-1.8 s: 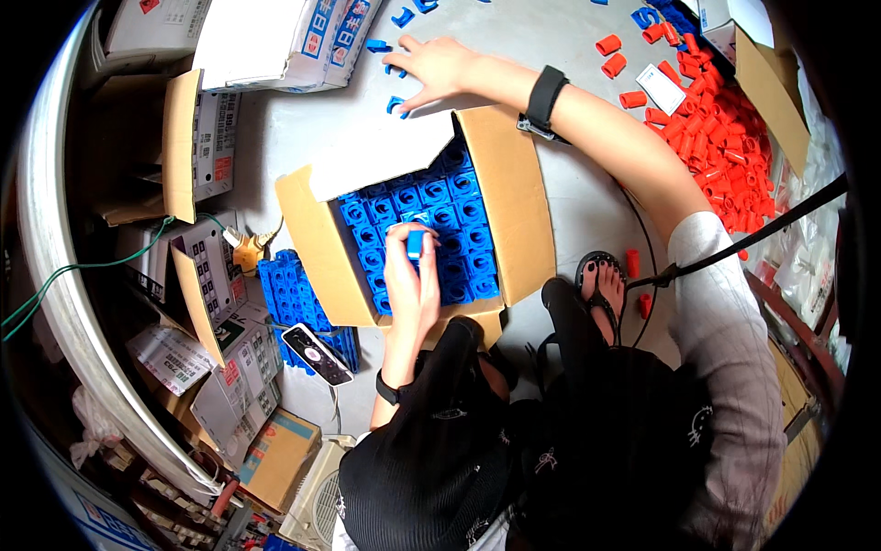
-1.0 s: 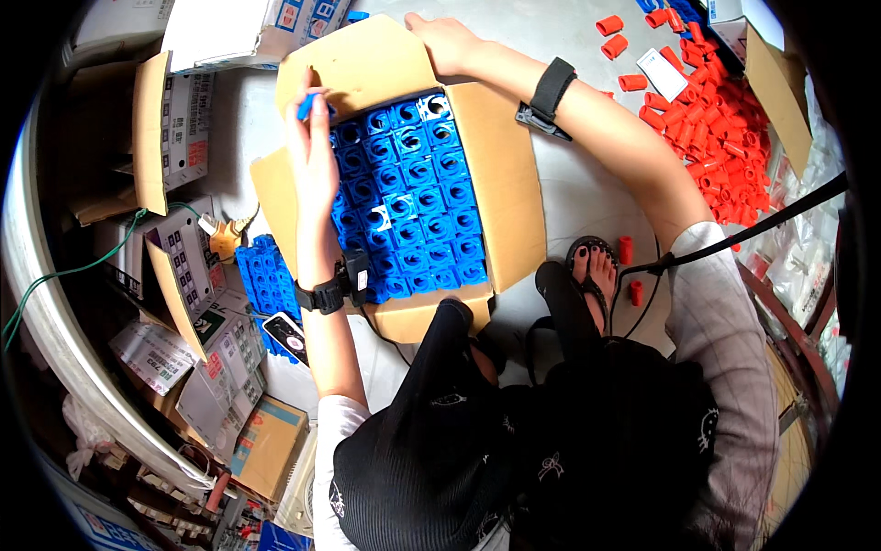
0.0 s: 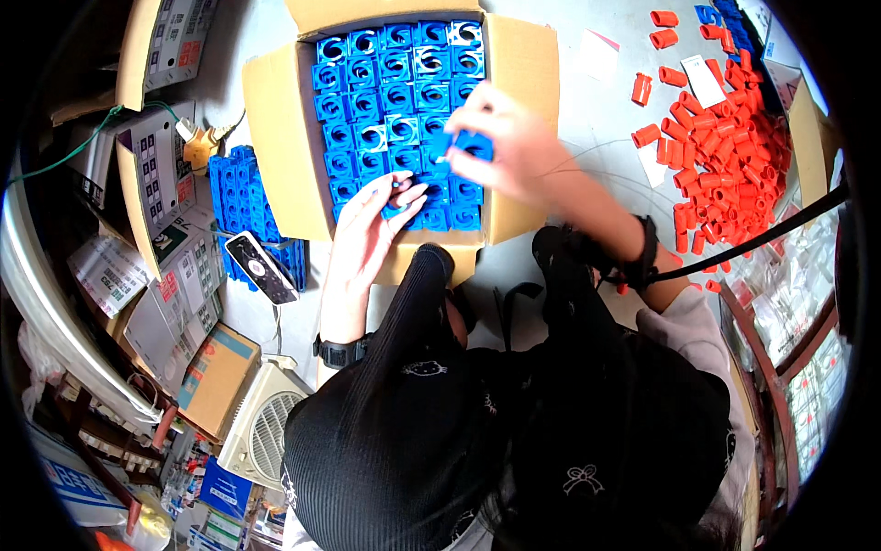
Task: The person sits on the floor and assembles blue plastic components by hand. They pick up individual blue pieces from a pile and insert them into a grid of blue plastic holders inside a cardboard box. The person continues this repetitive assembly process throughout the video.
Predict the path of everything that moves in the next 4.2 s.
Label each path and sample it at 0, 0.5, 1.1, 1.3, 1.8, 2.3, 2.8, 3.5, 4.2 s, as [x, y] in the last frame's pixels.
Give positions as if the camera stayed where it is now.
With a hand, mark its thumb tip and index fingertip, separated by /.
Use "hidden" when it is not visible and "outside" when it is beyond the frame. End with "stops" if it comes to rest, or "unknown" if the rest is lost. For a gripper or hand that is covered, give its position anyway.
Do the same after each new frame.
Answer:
blue plastic clip: [395, 207] [407, 168] [404, 167] [386, 166] [401, 177] [382, 161] [350, 112] [474, 91] hidden
blue plastic clip: [440, 146] [434, 168] [409, 166] [394, 167] [405, 176] [390, 161] hidden hidden hidden
blue plastic clip: [475, 143] [462, 170] [463, 149] [457, 121] hidden hidden hidden [403, 227] [386, 247]
left hand: [386, 176]/[408, 167] [393, 146]/[414, 131] [380, 143]/[403, 127] [360, 143]/[390, 128] [377, 159]/[399, 139] [356, 136]/[377, 124] [361, 116]/[352, 86] [469, 117]/[494, 78] [348, 50]/[367, 28]
right hand: [446, 169]/[451, 145] [438, 183]/[460, 169] [434, 167]/[450, 142] [438, 141]/[438, 131] [402, 201]/[402, 156] [400, 187]/[393, 140] [422, 250]/[403, 207] [385, 277]/[360, 232] [367, 300]/[358, 268]

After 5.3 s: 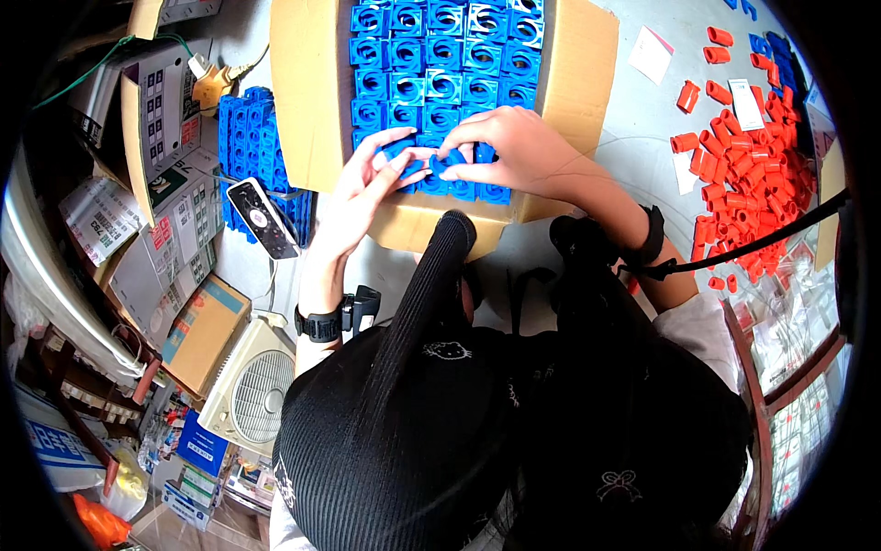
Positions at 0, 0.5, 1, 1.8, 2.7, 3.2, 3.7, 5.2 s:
blue plastic clip: [410, 165] [430, 173] [446, 161] [431, 199] [402, 164] hidden hidden hidden
blue plastic clip: [446, 164] [452, 183] [454, 165] [436, 200] [406, 165] hidden hidden hidden
blue plastic clip: [483, 153] [483, 151] [486, 140] hidden hidden hidden [457, 64] [428, 89]
blue plastic clip: hidden hidden hidden hidden hidden outside outside [476, 118]
left hand: [406, 158]/[419, 133] [414, 145]/[439, 140] [409, 140]/[446, 140] [397, 186]/[414, 171] [382, 183]/[378, 164] [436, 24]/outside [475, 50]/[496, 57] [439, 93]/[453, 37]
right hand: [452, 173]/[452, 159] [449, 173]/[456, 158] [441, 159]/[455, 131] [439, 222]/[431, 182] [408, 203]/[409, 165] [453, 66]/outside outside [450, 112]/[467, 89]

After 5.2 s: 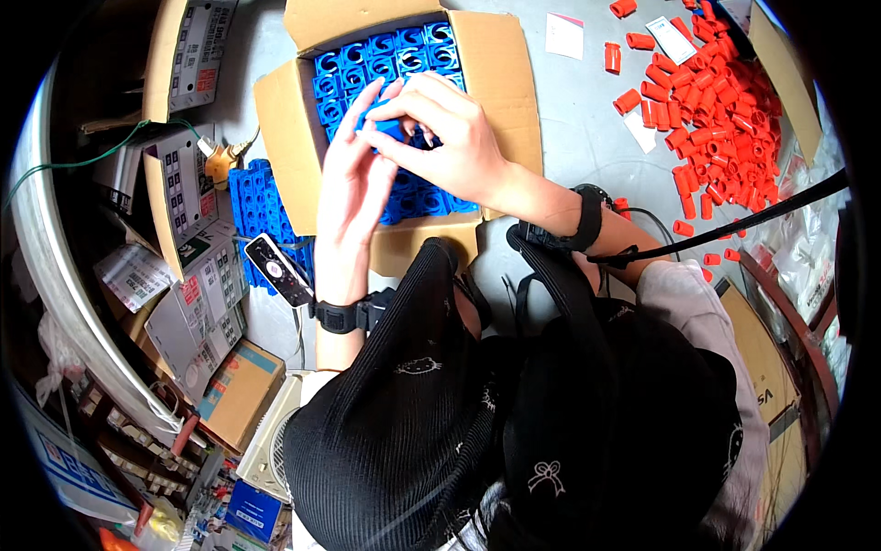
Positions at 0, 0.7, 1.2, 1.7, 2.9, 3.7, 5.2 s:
blue plastic clip: [366, 127] [382, 190] [401, 210] [370, 211] [375, 214] hidden hidden
blue plastic clip: [390, 131] [397, 192] [411, 215] [378, 211] [382, 214] hidden hidden
left hand: [371, 126]/[377, 83] [390, 188]/[395, 160] [413, 210]/[422, 200] [380, 219]/[376, 197] [385, 226]/[379, 219] [365, 167]/[348, 171] [453, 143]/[443, 147]
right hand: [376, 135]/[380, 114] [401, 216]/[384, 178] [417, 232]/[397, 201] [431, 198]/[422, 161] [417, 220]/[406, 203] outside outside

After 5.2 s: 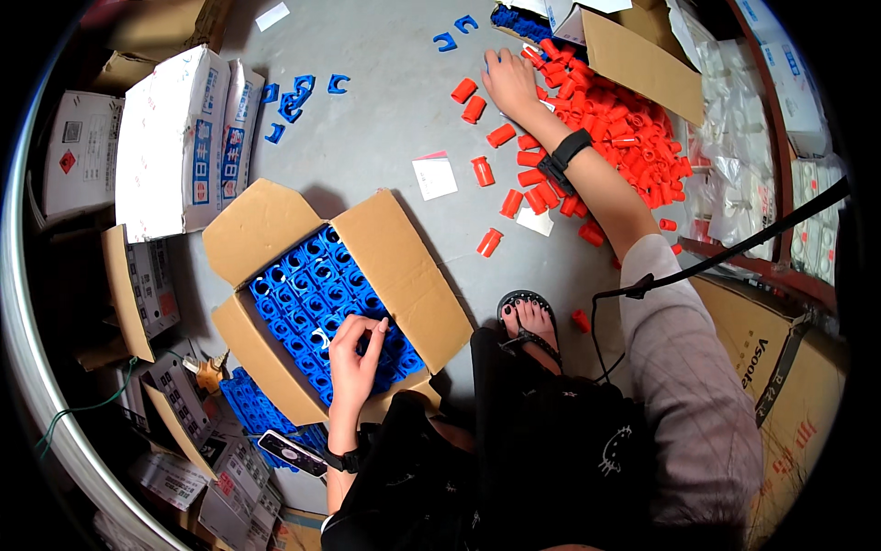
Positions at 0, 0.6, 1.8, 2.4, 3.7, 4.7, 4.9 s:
blue plastic clip: [489, 65] [492, 71] [470, 136] [330, 337] [344, 351] [368, 383] [367, 382]
blue plastic clip: hidden [502, 64] hidden [342, 334] [350, 351] [370, 383] [369, 382]
left hand: [384, 323]/[379, 328] [376, 311]/[376, 313] [367, 307]/[372, 304] [369, 332]/[365, 301] [360, 337]/[362, 323] [388, 383]/[375, 365] [386, 381]/[376, 365]
right hand: [490, 74]/[492, 62] [489, 62]/[489, 54] [475, 127]/[478, 119] [348, 318]/[333, 303] [384, 348]/[340, 322] [408, 381]/[383, 367] [407, 383]/[384, 367]

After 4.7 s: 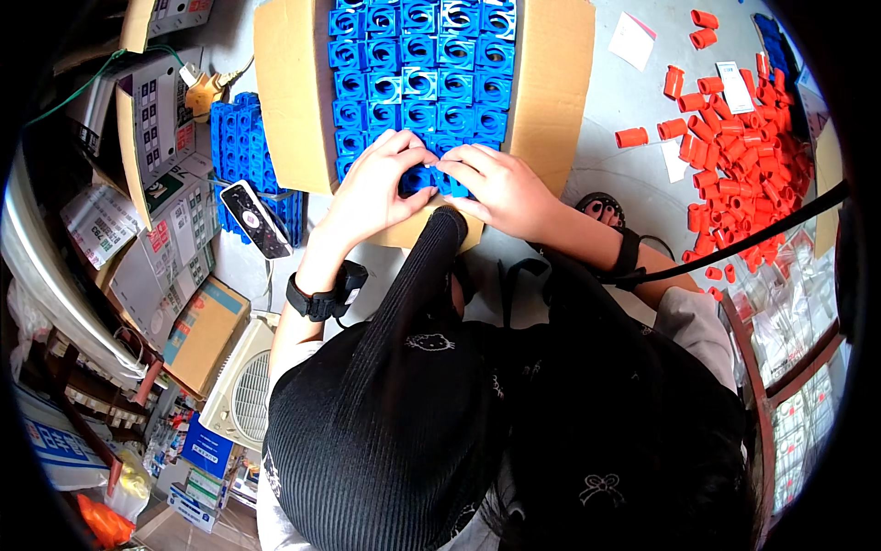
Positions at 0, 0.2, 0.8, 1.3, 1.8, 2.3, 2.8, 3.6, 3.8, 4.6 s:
blue plastic clip: hidden hidden hidden hidden hidden outside outside outside [507, 75] [474, 135]
blue plastic clip: hidden hidden hidden hidden hidden hidden hidden outside [524, 78] [517, 112]
left hand: [430, 191]/[429, 162] [430, 187]/[430, 162] [438, 181]/[430, 165] [436, 182]/[429, 174] [438, 183]/[428, 168] [422, 188]/[420, 172] [589, 117]/[601, 101] [532, 95]/[509, 11] [517, 107]/[517, 40] [491, 162]/[464, 108]
right hand: [454, 203]/[439, 169] [452, 204]/[440, 170] [473, 201]/[458, 167] [459, 208]/[450, 172] [457, 188]/[454, 167] [594, 3]/outside unknown

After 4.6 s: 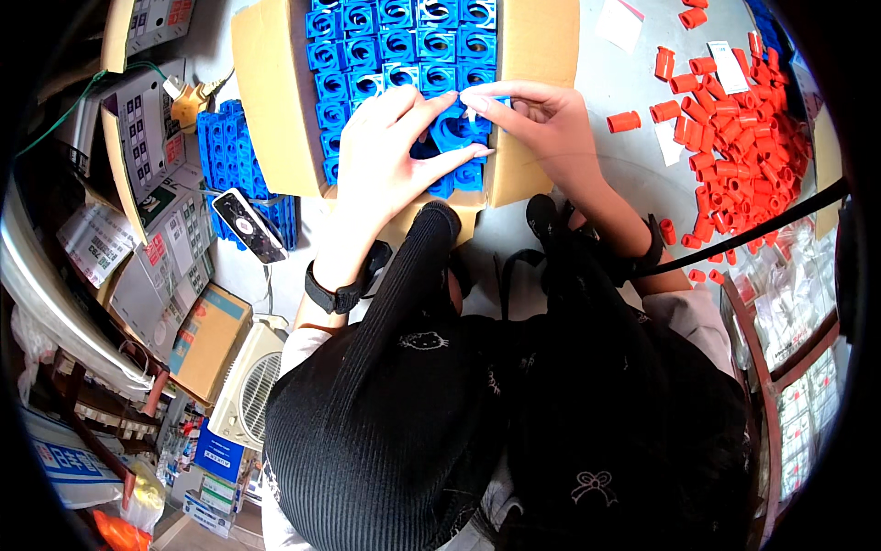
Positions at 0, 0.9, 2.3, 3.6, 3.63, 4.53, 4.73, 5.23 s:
blue plastic clip: [456, 131] [439, 143] [459, 106] [465, 175] stops
blue plastic clip: [498, 105] [461, 124] [472, 107] [471, 175] stops
left hand: [477, 156]/[446, 103] [466, 159]/[429, 130] [481, 130]/[440, 83] [455, 193]/[465, 157] stops
right hand: [477, 109]/[468, 92] [456, 144]/[455, 115] [485, 107]/[473, 82] [484, 180]/[498, 172] [484, 181]/[498, 174] [487, 200]/[486, 171] [482, 197]/[478, 168] [478, 196]/[487, 169]

